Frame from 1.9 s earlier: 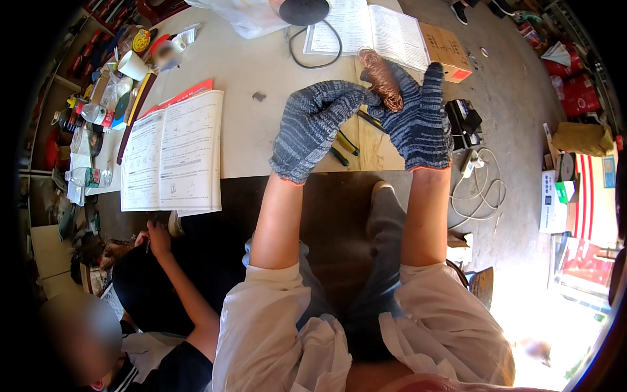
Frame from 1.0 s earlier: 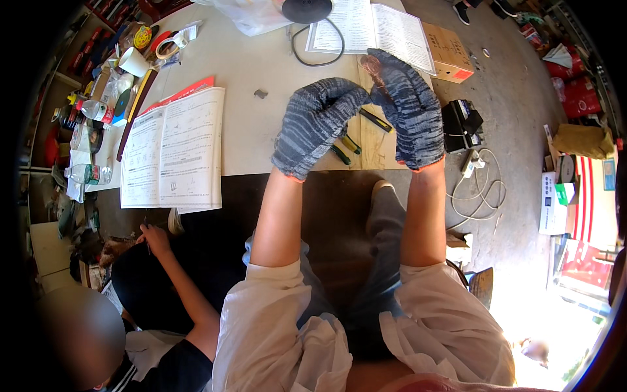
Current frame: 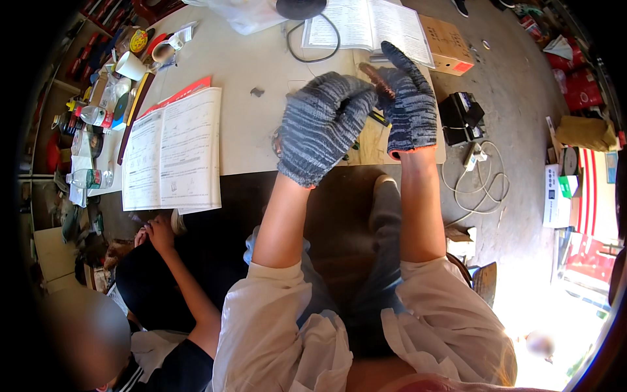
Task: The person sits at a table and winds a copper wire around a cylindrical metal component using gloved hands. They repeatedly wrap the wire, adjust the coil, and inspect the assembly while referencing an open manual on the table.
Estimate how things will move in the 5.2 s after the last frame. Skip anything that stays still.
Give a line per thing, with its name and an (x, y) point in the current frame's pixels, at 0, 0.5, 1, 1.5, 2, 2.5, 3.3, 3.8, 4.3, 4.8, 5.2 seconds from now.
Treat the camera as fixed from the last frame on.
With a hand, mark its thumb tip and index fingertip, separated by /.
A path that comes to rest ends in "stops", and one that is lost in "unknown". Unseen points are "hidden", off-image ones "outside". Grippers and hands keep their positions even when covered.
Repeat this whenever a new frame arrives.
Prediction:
copper wire coil bundle: (377, 81) (397, 84) (389, 77) (388, 78) (390, 71) (377, 77) (373, 76) (377, 77) (375, 79) (374, 74) (368, 68)
left hand: (362, 98)/(365, 89) (358, 111)/(364, 105) (349, 104)/(355, 98) (345, 100)/(347, 92) (346, 105)/(351, 89) (345, 89)/(349, 77) (351, 105)/(359, 88) (353, 107)/(362, 94) (348, 110)/(356, 99) (351, 108)/(360, 94) (344, 101)/(349, 86)
right hand: (378, 79)/(379, 51) (391, 92)/(384, 52) (383, 89)/(383, 62) (398, 65)/(376, 67) (397, 65)/(380, 62) (370, 94)/(372, 62) (363, 95)/(367, 63) (363, 98)/(369, 63) (359, 101)/(364, 66) (358, 96)/(368, 61) (365, 94)/(368, 62)

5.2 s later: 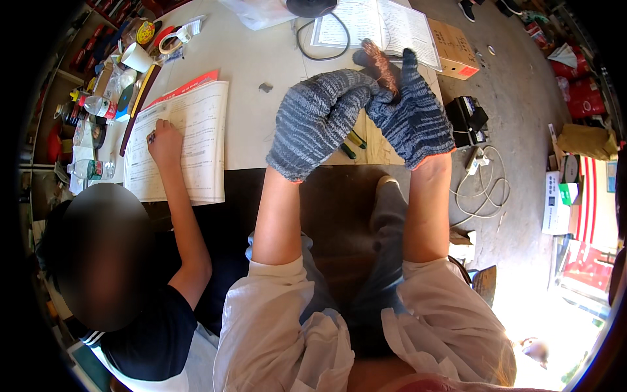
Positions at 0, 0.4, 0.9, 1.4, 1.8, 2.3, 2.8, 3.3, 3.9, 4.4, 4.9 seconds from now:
copper wire coil bundle: (381, 68) (374, 54) (399, 66) (402, 63) (400, 45) (371, 69) (362, 70) (357, 67) (357, 63) (350, 52) (366, 59)
left hand: (358, 99)/(363, 84) (361, 100)/(365, 84) (359, 93)/(366, 80) (352, 91)/(361, 76) (349, 92)/(357, 76) (351, 73)/(349, 58) (343, 76)/(342, 56) (339, 76)/(340, 68) (341, 80)/(343, 79) (345, 75)/(343, 66) (361, 82)/(358, 64)
right hand: (377, 93)/(382, 62) (368, 93)/(366, 53) (409, 65)/(397, 53) (421, 59)/(394, 60) (400, 62)/(394, 57) (359, 88)/(378, 51) (358, 94)/(379, 55) (358, 91)/(371, 52) (360, 83)/(371, 49) (365, 77)/(357, 62) (369, 74)/(377, 53)

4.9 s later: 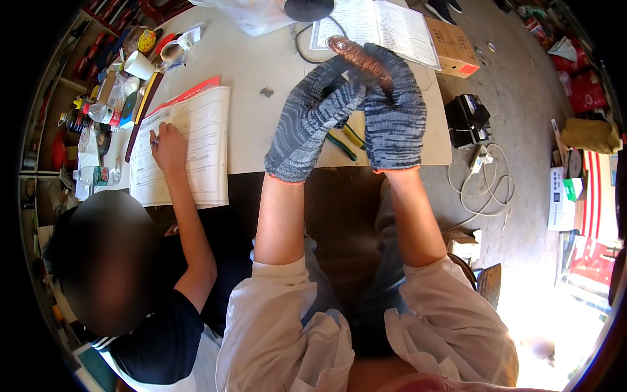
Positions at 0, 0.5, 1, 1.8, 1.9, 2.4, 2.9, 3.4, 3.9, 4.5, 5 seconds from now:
copper wire coil bundle: (360, 61) (362, 55) (371, 67) (386, 62) (391, 64) (388, 63) (386, 68) (383, 71) (384, 72) (383, 72) (377, 72)
left hand: (354, 84)/(352, 67) (343, 83)/(348, 71) (345, 87)/(350, 74) (359, 88)/(362, 75) (355, 88)/(358, 77) (354, 97)/(358, 88) (358, 93)/(356, 81) (352, 94)/(354, 80) (353, 94)/(357, 80) (364, 93)/(365, 73) (364, 93)/(364, 78)
right hand: (363, 75)/(371, 54) (379, 78)/(366, 65) (370, 84)/(364, 63) (377, 73)/(382, 58) (374, 76)/(384, 59) (392, 65)/(372, 60) (399, 59)/(375, 58) (393, 62)/(373, 57) (381, 75)/(373, 58) (369, 89)/(378, 58) (374, 82)/(382, 51)

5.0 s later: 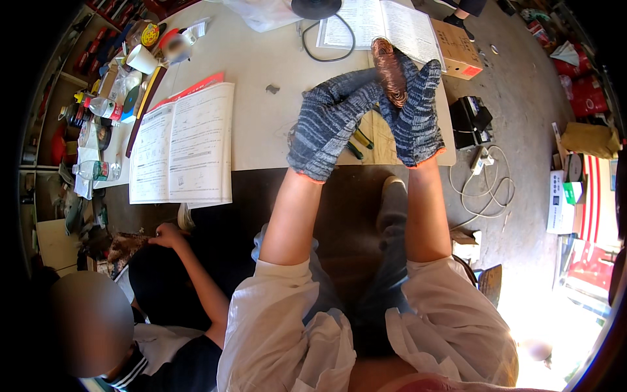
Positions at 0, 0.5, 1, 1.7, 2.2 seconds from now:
copper wire coil bundle: (389, 73) (381, 77) (376, 83) (345, 78) (337, 76)
left hand: (376, 92)/(375, 78) (367, 98)/(369, 86) (361, 98)/(358, 79) (346, 91)/(347, 80) (340, 93)/(335, 84)
right hand: (385, 82)/(394, 52) (380, 91)/(388, 55) (371, 102)/(375, 59) (391, 75)/(373, 63) (361, 92)/(356, 84)

